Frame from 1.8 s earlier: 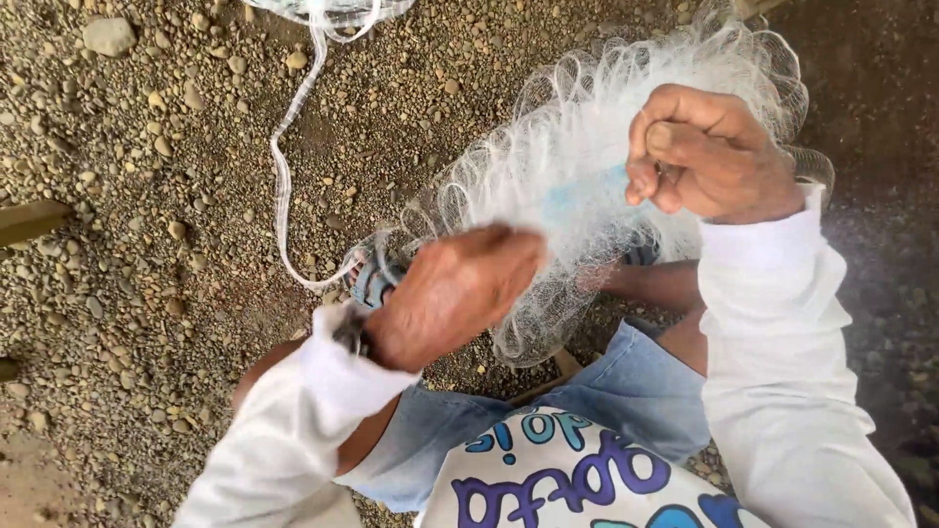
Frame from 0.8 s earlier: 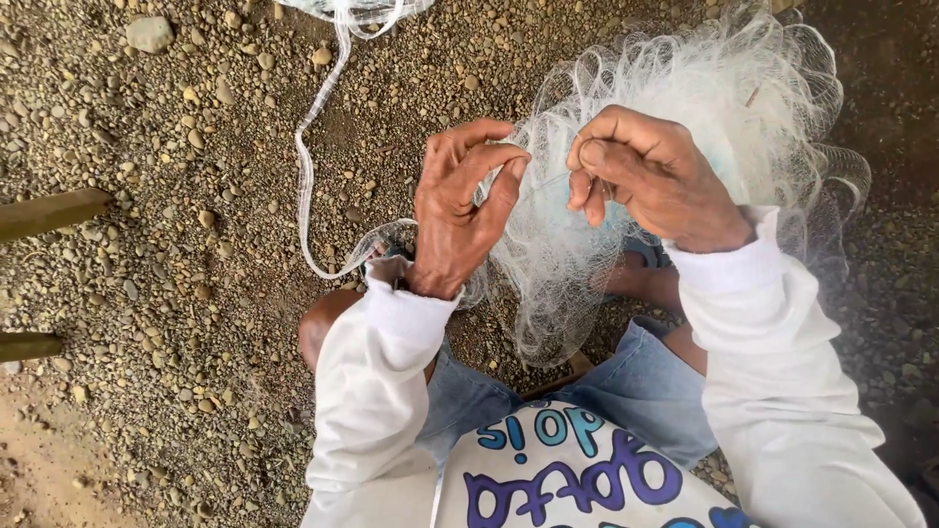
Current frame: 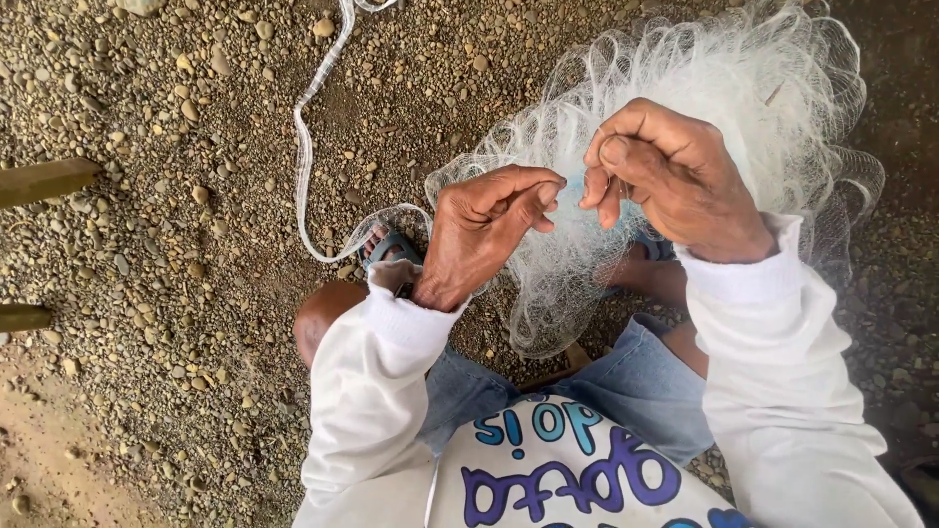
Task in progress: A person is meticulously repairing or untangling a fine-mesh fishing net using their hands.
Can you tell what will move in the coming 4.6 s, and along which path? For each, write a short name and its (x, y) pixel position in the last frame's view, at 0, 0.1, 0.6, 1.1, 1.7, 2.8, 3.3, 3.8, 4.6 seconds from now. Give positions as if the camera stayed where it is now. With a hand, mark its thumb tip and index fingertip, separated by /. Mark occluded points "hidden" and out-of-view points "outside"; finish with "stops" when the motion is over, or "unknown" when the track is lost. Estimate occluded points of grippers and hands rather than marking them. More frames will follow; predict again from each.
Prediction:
left hand: (545, 196)/(562, 187) (542, 199)/(556, 186) (528, 191)/(543, 195) (509, 171)/(518, 174) (506, 171)/(517, 176) (506, 169)/(515, 179) (499, 166)/(512, 169) (500, 164)/(509, 171) (500, 164)/(506, 176)
right hand: (608, 155)/(588, 163) (604, 158)/(585, 167) (586, 161)/(571, 167) (559, 165)/(546, 171) (562, 151)/(548, 153) (565, 139)/(560, 134) (550, 162)/(545, 154) (567, 157)/(558, 143) (556, 166)/(561, 155)

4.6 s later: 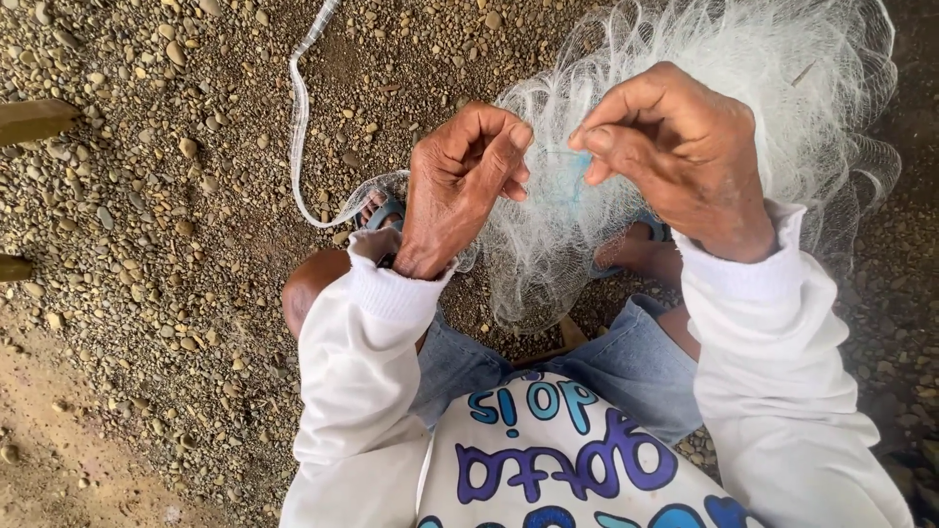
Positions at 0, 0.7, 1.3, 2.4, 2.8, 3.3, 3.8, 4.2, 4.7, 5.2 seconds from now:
left hand: (524, 132)/(528, 146) (537, 135)/(540, 145) (532, 133)/(534, 141) (521, 135)/(534, 103) (542, 149)/(555, 140) (546, 153)/(546, 167) (525, 136)/(532, 135) (526, 136)/(532, 122) (544, 151)/(534, 125) (545, 154)/(547, 130)
right hand: (586, 137)/(592, 125) (565, 140)/(572, 129) (608, 143)/(593, 145) (577, 115)/(583, 107) (599, 97)/(600, 96) (590, 103)/(594, 103) (575, 121)/(577, 118) (571, 147)/(573, 143) (572, 151)/(565, 143) (563, 147)/(564, 137)

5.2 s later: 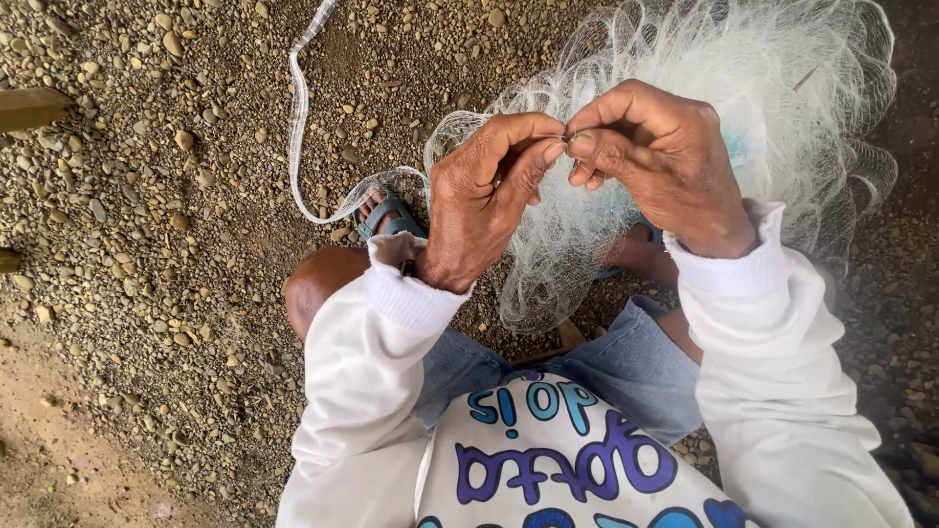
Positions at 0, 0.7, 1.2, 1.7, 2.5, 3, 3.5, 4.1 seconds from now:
left hand: (553, 154)/(556, 129) (544, 150)/(548, 129) (549, 153)/(561, 125) (564, 163)/(579, 155) (534, 135)/(538, 148) (511, 121)/(526, 133) (522, 128)/(529, 140) (519, 129)/(526, 136)
right hand: (571, 147)/(571, 138) (609, 130)/(594, 99) (596, 129)/(587, 124) (617, 106)/(604, 105) (614, 99)/(603, 100) (617, 90)/(607, 93) (629, 87)/(615, 90) (641, 103)/(630, 106)

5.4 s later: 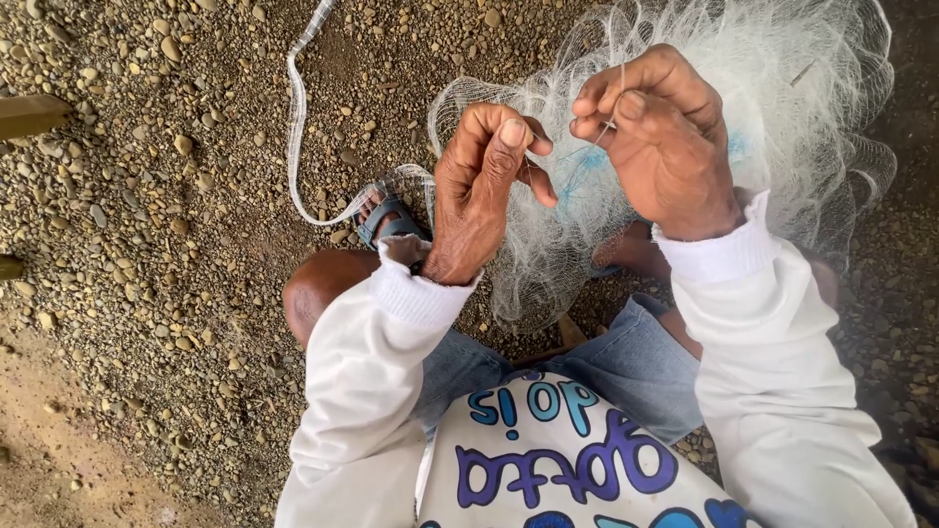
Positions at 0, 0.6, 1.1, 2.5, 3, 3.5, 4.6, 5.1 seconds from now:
left hand: (514, 131)/(532, 137) (505, 119)/(519, 123) (527, 134)/(536, 136) (541, 153)/(563, 138) (559, 164)/(572, 156) (554, 162)/(569, 155) (554, 165)/(559, 165) (544, 163)/(549, 157)
right hand: (621, 105)/(614, 99) (644, 83)/(640, 75) (591, 128)/(595, 122) (610, 112)/(613, 96) (624, 106)/(615, 107) (612, 121)/(604, 118) (617, 146)/(604, 147) (594, 143)/(585, 147)

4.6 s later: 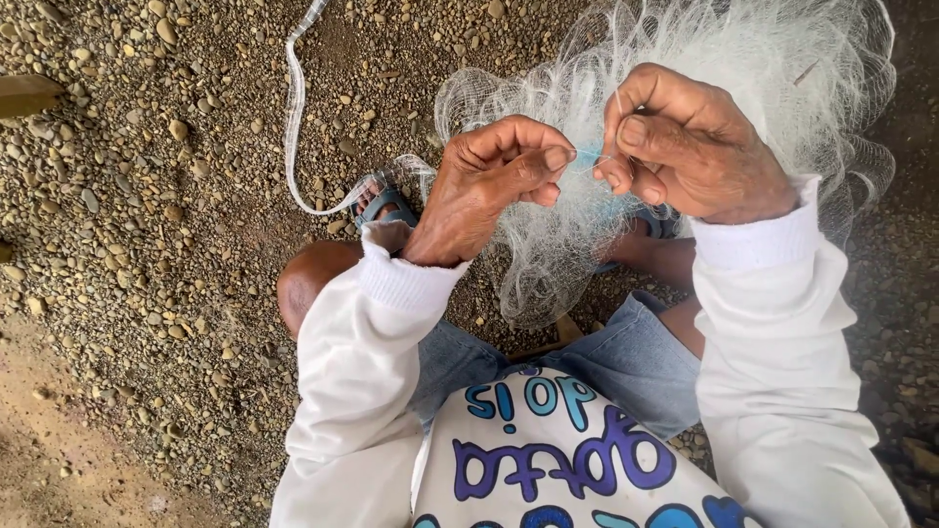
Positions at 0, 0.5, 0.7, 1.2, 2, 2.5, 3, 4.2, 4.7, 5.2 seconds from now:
left hand: (560, 155)/(565, 155) (552, 150)/(557, 145) (544, 147)/(552, 141) (538, 138)/(542, 132) (535, 137)/(539, 125) (536, 139)/(539, 116) (533, 138)/(537, 116) (539, 141)/(543, 127) stops
right hand: (625, 136)/(611, 137) (602, 132)/(592, 137) (600, 125)/(589, 129) (608, 118)/(594, 119) (579, 138)/(561, 135) (581, 153)/(560, 152) (588, 143)/(565, 151) (571, 182)/(558, 178) (568, 185)/(555, 183) (572, 176)/(560, 178)

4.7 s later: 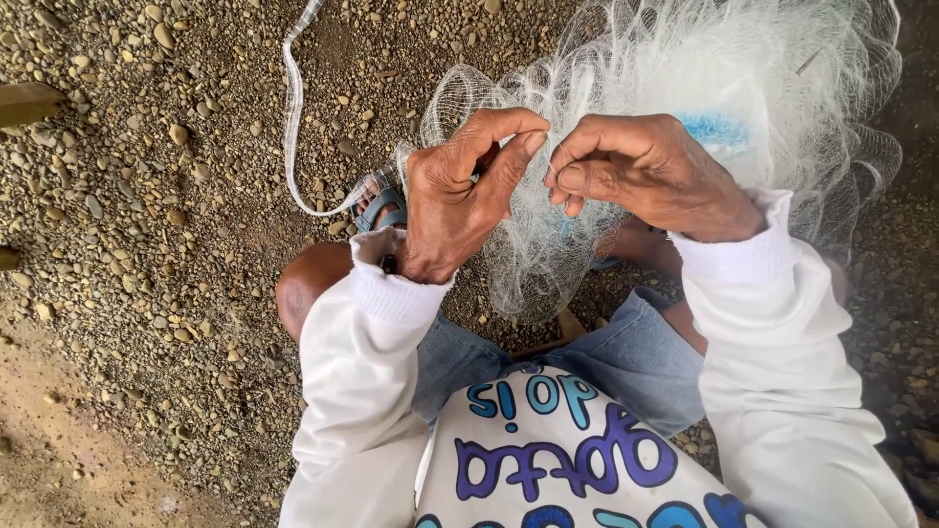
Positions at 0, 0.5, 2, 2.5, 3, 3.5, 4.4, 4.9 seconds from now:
left hand: (534, 144)/(538, 122) (530, 142)/(534, 124) (538, 148)/(546, 126) (529, 146)/(539, 125) (544, 154)/(553, 125) (533, 151)/(548, 127) (556, 161)/(571, 153) (557, 161)/(564, 159)
right hand: (563, 183)/(550, 181) (567, 174)/(555, 175) (567, 163)/(533, 150) (554, 212)/(533, 133) (559, 154)/(550, 145) (615, 110)/(600, 103) (620, 122)/(607, 123) (622, 127)/(605, 135)

